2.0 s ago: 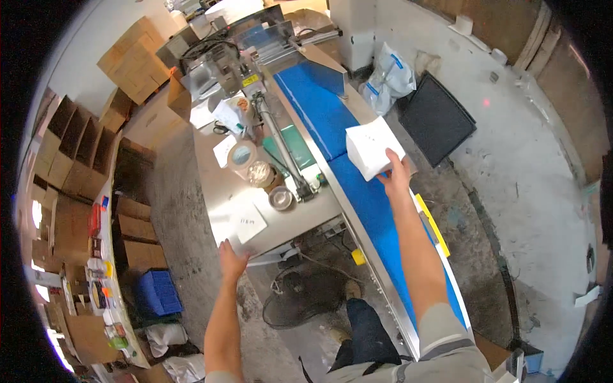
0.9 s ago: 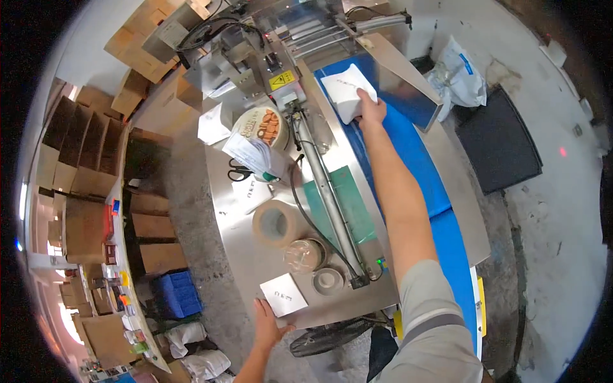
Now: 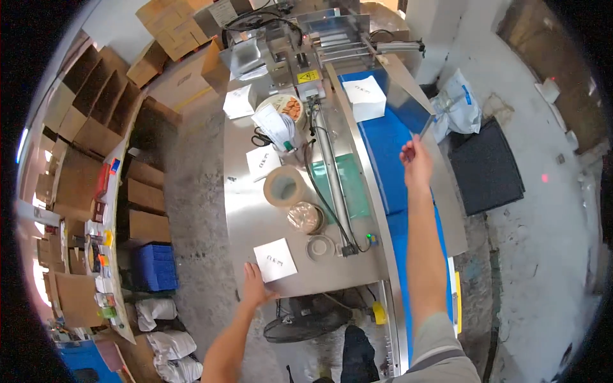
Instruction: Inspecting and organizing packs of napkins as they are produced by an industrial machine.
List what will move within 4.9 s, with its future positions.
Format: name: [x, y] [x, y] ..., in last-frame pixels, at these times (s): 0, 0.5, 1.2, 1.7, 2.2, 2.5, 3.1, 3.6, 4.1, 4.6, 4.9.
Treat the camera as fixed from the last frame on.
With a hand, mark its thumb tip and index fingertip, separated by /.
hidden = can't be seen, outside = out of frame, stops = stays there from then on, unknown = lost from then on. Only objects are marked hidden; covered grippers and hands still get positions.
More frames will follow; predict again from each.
white napkin stack: hidden hidden outside outside outside outside [408, 146] [371, 147] [394, 158] stops
left hand: [280, 296]/[255, 265] [254, 269]/[242, 254] outside outside outside outside/[372, 382] [275, 291]/[266, 279] [276, 294]/[258, 274] [286, 319]/[284, 310] outside outside
right hand: [417, 138]/[412, 142] outside outside outside outside outside [414, 150]/[415, 147] [396, 151]/[400, 155] [469, 342]/[451, 338] outside outside

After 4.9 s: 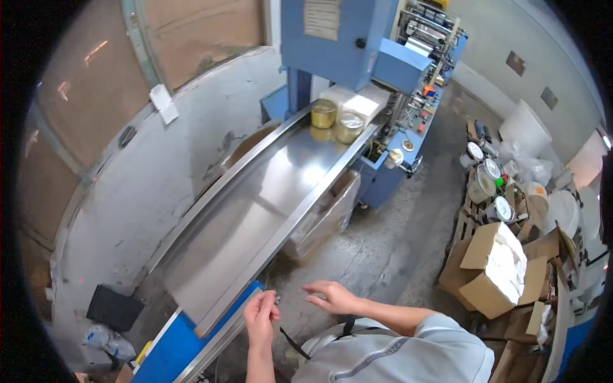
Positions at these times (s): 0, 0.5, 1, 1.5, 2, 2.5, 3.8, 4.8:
white napkin stack: [358, 106] [358, 106] [358, 106] [358, 106] [355, 108] [349, 111] [263, 176] [258, 186]
white napkin stack: [335, 95] [335, 95] [335, 95] [335, 95] [335, 95] [335, 95] [335, 95] [338, 109]
foil-topped jar: [350, 127] [350, 127] [350, 127] [345, 126] [409, 133] [403, 139] [356, 121] [356, 121]
yellowish jar: [324, 114] [324, 114] [321, 111] [327, 107] [327, 107] [327, 107] [319, 118] [325, 127]
left hand: [271, 295]/[276, 293] [326, 155]/[319, 154] [310, 117]/[308, 121] [307, 143]/[304, 150] [363, 109]/[337, 114] [358, 115]/[340, 117] [260, 167]/[247, 167] [340, 97]/[330, 101]
right hand: [311, 301]/[307, 289] [372, 210]/[370, 203] [367, 151]/[364, 140] [356, 140]/[341, 121] [417, 137]/[408, 123] [410, 143]/[402, 127] [322, 123]/[310, 106] [339, 149]/[331, 138]

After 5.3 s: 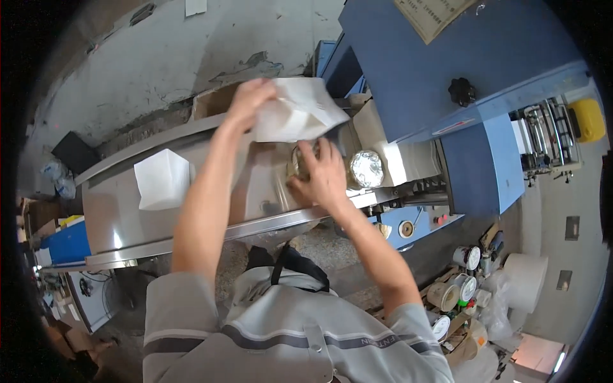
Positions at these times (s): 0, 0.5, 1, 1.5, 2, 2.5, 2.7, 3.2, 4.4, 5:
white napkin stack: [297, 110] [261, 159] [268, 160] [280, 170] [276, 173] [278, 164] [281, 166] [283, 167] [264, 155] [283, 176]
yellowish jar: [305, 163] [348, 124] stops
bunch of loose white napkins: hidden hidden hidden hidden hidden [251, 136] [259, 138] [231, 151] hidden hidden
left hand: [286, 91]/[289, 89] [267, 139]/[244, 114] [274, 129]/[275, 134] [278, 133]/[279, 133] [272, 133]/[272, 136] [260, 142]/[267, 134] [260, 157]/[268, 146] [225, 157]/[230, 142] [276, 162]/[283, 171] [249, 165]/[274, 158]
right hand: [304, 177]/[311, 141] [302, 139]/[299, 137] [288, 124]/[273, 131] [310, 125]/[280, 126] [312, 128]/[281, 126] [300, 126]/[276, 128] [277, 144]/[277, 138] [280, 172]/[318, 138] [306, 147]/[299, 149] [294, 154]/[298, 126]

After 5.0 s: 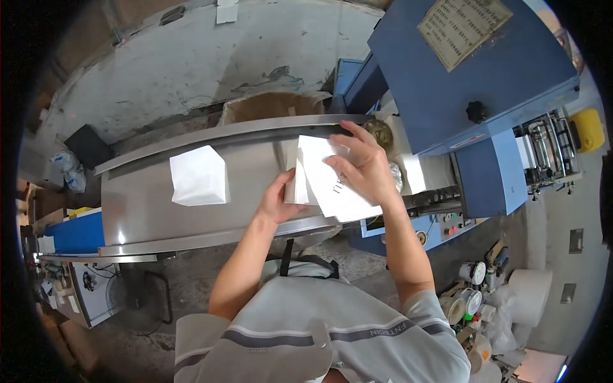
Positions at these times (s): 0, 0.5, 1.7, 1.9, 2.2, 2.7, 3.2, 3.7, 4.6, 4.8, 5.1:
white napkin stack: [328, 179] [325, 188] [327, 193] [327, 190] [322, 195] [318, 197] [315, 191] [314, 192] [161, 195] [142, 194] [148, 194]
left hand: [287, 170]/[310, 164] [295, 181]/[316, 175] [292, 190]/[313, 183] [294, 192]/[314, 183] [286, 194]/[306, 186] [279, 194]/[300, 187] [279, 190]/[300, 185] [280, 192]/[302, 184] [134, 202]/[152, 187] [124, 191]/[141, 182] [139, 194]/[145, 187]
right hand: [336, 161]/[340, 136] [336, 169]/[337, 160] [351, 163]/[354, 162] [351, 161]/[355, 157] [337, 173]/[343, 163] [340, 173]/[344, 167] [346, 175]/[346, 170] [332, 165]/[340, 153] [155, 167]/[166, 154] [140, 170]/[152, 163] [146, 175]/[156, 170]

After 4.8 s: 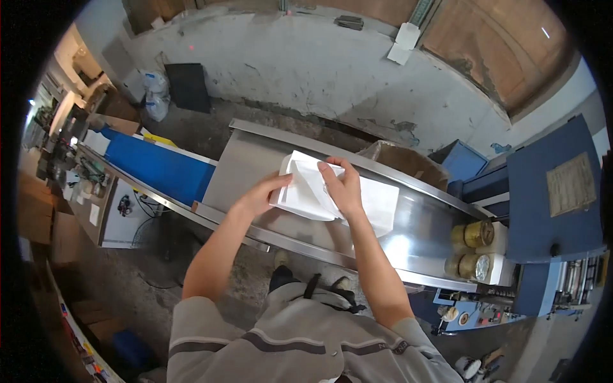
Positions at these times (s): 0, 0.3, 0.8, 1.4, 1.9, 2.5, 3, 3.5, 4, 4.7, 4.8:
white napkin stack: [378, 207] [378, 207] [378, 207] [378, 207] [378, 207] [378, 207] [378, 207] [363, 201] [399, 215] [455, 216] [442, 221]
white napkin stack: [306, 187] [292, 184] [283, 181] [282, 182] [277, 181] [278, 181] [281, 182] [278, 174] stops
left hand: [288, 172]/[303, 173] [282, 178]/[284, 173] [268, 161]/[278, 152] [270, 160]/[277, 157] [271, 157]/[277, 154] [271, 156]/[277, 155] [273, 155]/[271, 153] [349, 201]/[347, 205] [397, 205]/[389, 212] [440, 248]/[435, 197] [430, 251]/[427, 205]
right hand: [324, 166]/[330, 164] [304, 167]/[312, 167] [306, 184]/[326, 174] [305, 182]/[319, 173] [312, 182]/[317, 174] [312, 174]/[309, 167] [302, 165]/[322, 164] [376, 198]/[389, 185] [423, 216]/[423, 211] [448, 246]/[447, 218] [439, 245]/[431, 224]

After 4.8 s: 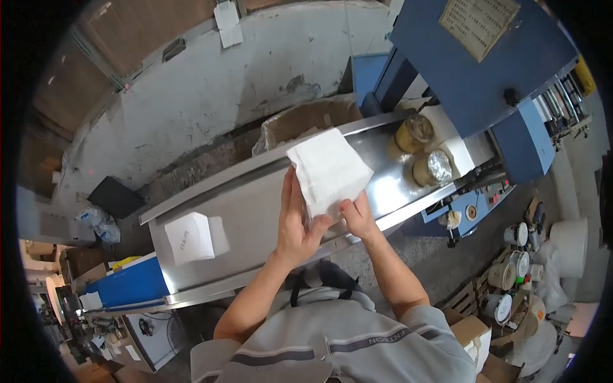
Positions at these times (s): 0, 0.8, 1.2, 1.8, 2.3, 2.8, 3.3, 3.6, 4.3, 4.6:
white napkin stack: [329, 174] [319, 192] [321, 183] [345, 175] [373, 171] [303, 197] [262, 209] [232, 224] [200, 220] [208, 223]
white napkin stack: [191, 238] [191, 238] [191, 238] [191, 238] [191, 238] [191, 238] [191, 238] [192, 239] [163, 238] [163, 244]
bunch of loose white napkins: hidden hidden [293, 197] [291, 164] [307, 124] hidden hidden hidden hidden hidden
left hand: [334, 218]/[301, 173] [312, 221]/[300, 192] [304, 212]/[298, 187] [274, 162]/[289, 164] [281, 123]/[277, 121] [268, 195]/[289, 187] [227, 210]/[240, 207] [204, 236]/[180, 220] [190, 240]/[167, 224] [180, 246]/[167, 229]
right hand: [342, 203]/[331, 179] [331, 213]/[324, 194] [317, 214]/[322, 184] [362, 174]/[362, 162] [391, 174]/[397, 163] [304, 221]/[308, 201] [264, 202]/[272, 191] [235, 219]/[242, 202] [214, 222]/[223, 198] [260, 233]/[264, 212]

